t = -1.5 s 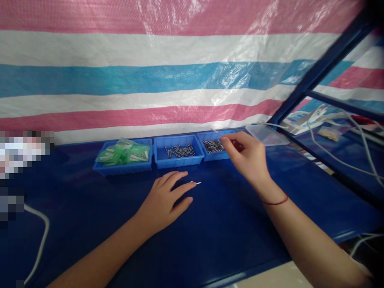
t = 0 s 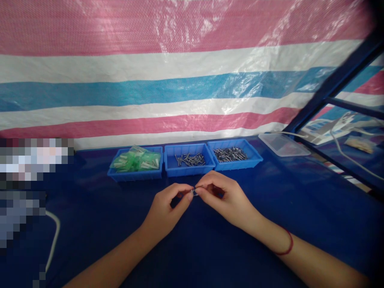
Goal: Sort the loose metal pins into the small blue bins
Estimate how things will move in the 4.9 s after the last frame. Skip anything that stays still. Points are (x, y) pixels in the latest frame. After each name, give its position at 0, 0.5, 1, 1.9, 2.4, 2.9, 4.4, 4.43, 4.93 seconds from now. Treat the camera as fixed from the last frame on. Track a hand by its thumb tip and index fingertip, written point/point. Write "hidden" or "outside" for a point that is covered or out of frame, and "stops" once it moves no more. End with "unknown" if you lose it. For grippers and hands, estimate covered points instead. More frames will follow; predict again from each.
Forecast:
metal pin: (194, 189) (193, 191) (205, 162) hidden hidden hidden hidden hidden hidden
left hand: (191, 195)/(194, 191) (191, 196)/(191, 196) (192, 195)/(198, 190) (187, 190)/(189, 188) (189, 192)/(190, 192) (189, 191)/(190, 191) (215, 250)/(217, 217) (215, 249)/(217, 218) (210, 236)/(215, 214)
right hand: (198, 190)/(197, 193) (197, 193)/(194, 193) (213, 168)/(210, 172) (200, 193)/(193, 191) (196, 196)/(194, 200) (198, 191)/(197, 192) (172, 229)/(180, 231) (168, 221)/(175, 226) (149, 193)/(150, 198)

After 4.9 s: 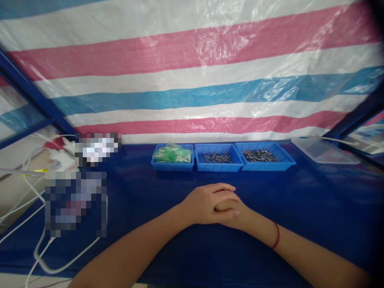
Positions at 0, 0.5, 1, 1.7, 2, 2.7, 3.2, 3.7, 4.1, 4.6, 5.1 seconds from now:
small blue bin: (173, 161) (173, 161) (175, 160) (179, 201) (190, 202) (228, 192) (238, 191) (249, 186) (282, 175) (298, 165) (184, 148)
pile of small green plastic bags: (172, 154) (172, 154) (174, 153) (178, 199) (189, 198) (204, 194) (207, 203) (215, 205) (214, 206) (222, 203) (218, 203)
left hand: (240, 217)/(243, 202) (236, 213)/(236, 195) (179, 168)/(177, 165) (182, 217)/(177, 180) (192, 213)/(185, 181) (207, 206)/(186, 173) (216, 216)/(213, 185) (225, 219)/(225, 197) (198, 286)/(202, 214) (227, 234)/(217, 184) (171, 176)/(171, 167)

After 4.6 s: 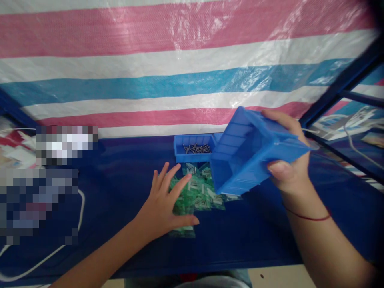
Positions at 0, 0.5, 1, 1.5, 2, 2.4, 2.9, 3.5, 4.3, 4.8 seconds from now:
small blue bin: (255, 152) (154, 141) (150, 151) stops
small blue bin: (196, 148) (196, 148) (196, 148) (196, 148) (196, 148) (196, 148) (196, 148) (195, 141) (236, 175) (230, 170)
pile of small green plastic bags: (195, 194) (191, 194) (191, 194) (188, 193) (192, 191) (200, 185) (200, 189) (201, 188) (193, 187) (188, 188)
bunch of loose metal pins: (197, 149) (197, 149) (197, 149) (197, 149) (197, 149) (197, 149) (197, 149) (196, 140) (230, 176) (228, 174)
left hand: (198, 224)/(191, 176) (140, 171)/(142, 161) (143, 162)/(148, 158) (167, 197)/(171, 171) (191, 212)/(195, 189) (186, 201)/(190, 186) (194, 213)/(197, 184) (194, 211)/(196, 187) (200, 195)/(197, 171) (194, 175)/(195, 173)
right hand: (263, 165)/(263, 115) (225, 172)/(228, 135) (220, 181)/(216, 175) (216, 206)/(211, 170) (213, 197)/(206, 183) (228, 174)/(234, 159) (217, 168)/(214, 156) (216, 150)/(212, 148) (258, 182)/(255, 176) (240, 179)/(246, 182)

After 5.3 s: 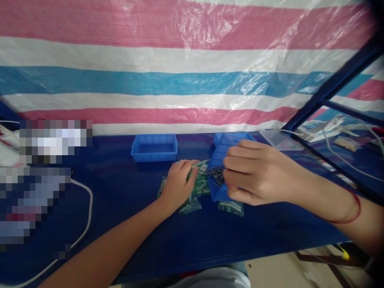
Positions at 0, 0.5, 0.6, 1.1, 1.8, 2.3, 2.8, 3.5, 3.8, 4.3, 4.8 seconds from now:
small blue bin: (154, 148) (154, 148) (154, 148) (154, 148) (154, 148) (154, 148) (147, 144) (156, 143) stops
small blue bin: (224, 170) (214, 172) (214, 173) (219, 175) (229, 165) (243, 133) (198, 138) (199, 143) stops
bunch of loose metal pins: (217, 176) hidden hidden hidden (216, 184) (216, 178) stops
left hand: (198, 168)/(201, 164) (201, 177)/(205, 163) (204, 181)/(204, 166) (211, 196)/(212, 191) (214, 199)/(216, 187) (207, 181)/(204, 149) (156, 152)/(153, 152) (162, 152)/(165, 148) (163, 152)/(165, 146) (160, 151)/(161, 147) (160, 151)/(162, 148)
right hand: (224, 180)/(236, 184) (207, 184)/(218, 184) (205, 183)/(216, 184) (204, 188)/(217, 185) (218, 185)/(233, 186) (254, 129)/(245, 126) (210, 143)/(206, 142) (212, 150)/(205, 150) (220, 147)/(212, 141) (219, 150)/(212, 150) (219, 151)/(213, 149)

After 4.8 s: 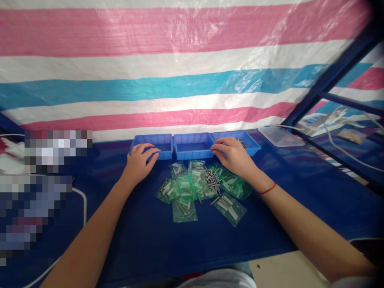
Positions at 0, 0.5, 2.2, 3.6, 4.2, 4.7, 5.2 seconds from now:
small blue bin: (236, 144) (236, 144) hidden (224, 155) (236, 145) (271, 114) (234, 134)
bunch of loose metal pins: (240, 144) (240, 144) hidden (212, 174) stops
left hand: (157, 155)/(159, 152) (162, 158)/(159, 148) (196, 231)/(198, 182) (214, 210)/(211, 179) (215, 210)/(213, 181) (202, 195)/(199, 169) (156, 166)/(155, 158)
right hand: (215, 152)/(210, 150) (211, 178)/(206, 168) unknown

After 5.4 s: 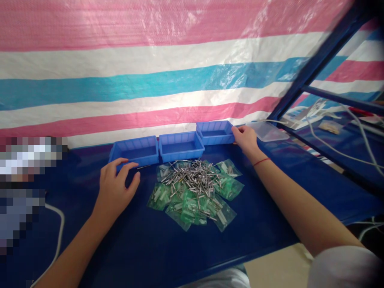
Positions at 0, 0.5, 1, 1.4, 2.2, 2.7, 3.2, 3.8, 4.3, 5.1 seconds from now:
small blue bin: (216, 133) (219, 138) (219, 140) stops
pile of small green plastic bags: (194, 198) (194, 198) (194, 198) (194, 198) (195, 202) (191, 205) (189, 205) (194, 204) (196, 200) (195, 195)
bunch of loose metal pins: (193, 176) (193, 176) (193, 176) (193, 176) (180, 176) (176, 178) (180, 175) (186, 174) (199, 175) (199, 175)
left hand: (138, 173)/(137, 165) (139, 176)/(136, 169) (148, 182)/(147, 174) (155, 181)/(153, 173) (162, 172)/(167, 168) (157, 170)/(162, 165) (167, 177)/(168, 165) (183, 195)/(181, 179) (180, 190)/(183, 175) (184, 205)/(182, 180)
right hand: (234, 129)/(233, 133) (234, 133)/(237, 137) (235, 137)/(239, 140) (237, 134)/(240, 134) (188, 183)/(188, 176) (171, 168)/(176, 168) (187, 185)/(182, 168) (197, 175)/(189, 172) outside/(164, 281) (194, 248)/(190, 248)

